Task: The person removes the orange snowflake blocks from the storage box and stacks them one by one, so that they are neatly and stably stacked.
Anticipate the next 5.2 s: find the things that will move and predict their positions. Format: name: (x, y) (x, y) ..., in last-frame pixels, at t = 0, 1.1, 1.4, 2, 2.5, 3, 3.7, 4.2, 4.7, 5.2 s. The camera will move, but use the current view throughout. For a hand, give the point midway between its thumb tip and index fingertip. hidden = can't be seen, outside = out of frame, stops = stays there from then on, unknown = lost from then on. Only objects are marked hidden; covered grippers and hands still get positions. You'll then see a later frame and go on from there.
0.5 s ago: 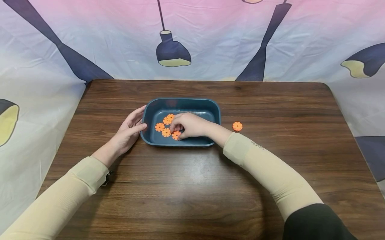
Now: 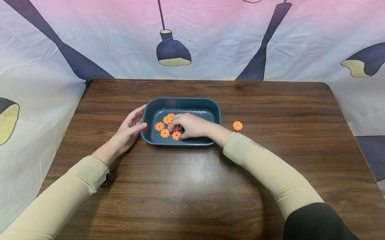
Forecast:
orange snowflake block: (176, 135) (188, 126) (198, 118) (223, 112) (237, 120) (237, 124) stops
right hand: (169, 136) (184, 123) (194, 115) (221, 109) (233, 116) (234, 120) (234, 121) (233, 122) (232, 117) (220, 108)

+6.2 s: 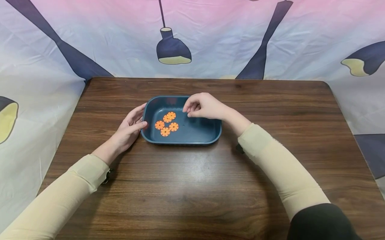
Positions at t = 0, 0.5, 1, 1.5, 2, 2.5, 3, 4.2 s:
orange snowflake block: (173, 127) (173, 127) (173, 127) (173, 126) (175, 127) (178, 125) (190, 116) (233, 112)
right hand: (182, 113) (173, 120) (168, 124) (167, 127) (168, 128) (172, 123) (185, 112) (229, 108)

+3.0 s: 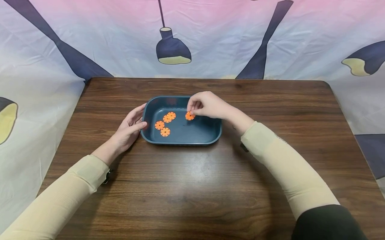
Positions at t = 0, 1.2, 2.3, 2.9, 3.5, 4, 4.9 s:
orange snowflake block: (190, 116) (233, 112) (238, 123) stops
right hand: (185, 112) (229, 108) (235, 119) (234, 119) (233, 117) (225, 107) (190, 109)

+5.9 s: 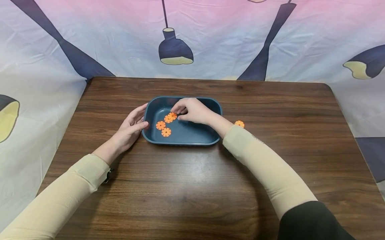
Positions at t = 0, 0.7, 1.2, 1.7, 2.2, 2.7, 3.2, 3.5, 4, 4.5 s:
orange snowflake block: (173, 116) (173, 116) (173, 116) (173, 119) (173, 121) (176, 121) (182, 115) (191, 111) (211, 108) (231, 109)
right hand: (169, 115) (165, 116) (165, 118) (165, 119) (166, 121) (169, 120) (175, 113) (186, 109) (207, 105) (228, 105)

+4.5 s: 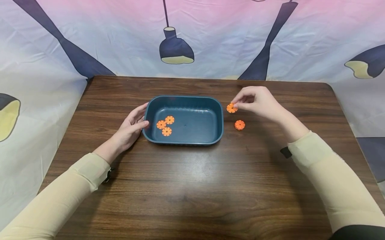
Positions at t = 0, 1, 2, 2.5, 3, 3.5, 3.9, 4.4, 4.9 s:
orange snowflake block: (232, 108) (240, 123) stops
right hand: (229, 104) (237, 119) (237, 120) (237, 120) (233, 116) (215, 109) (197, 110) (178, 113) (166, 116)

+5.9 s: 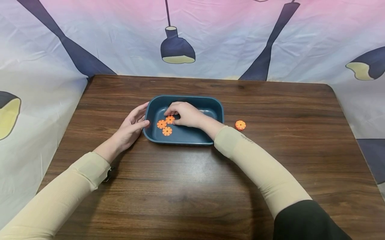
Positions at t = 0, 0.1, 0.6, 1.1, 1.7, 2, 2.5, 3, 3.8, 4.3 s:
orange snowflake block: (170, 119) (170, 119) (171, 122) (173, 120) (180, 117) (192, 110) (218, 102) (237, 107) (242, 120) (241, 123)
right hand: (162, 119) (162, 119) (162, 121) (165, 122) (173, 115) (187, 107) (215, 98) (234, 103) (239, 116) (238, 118)

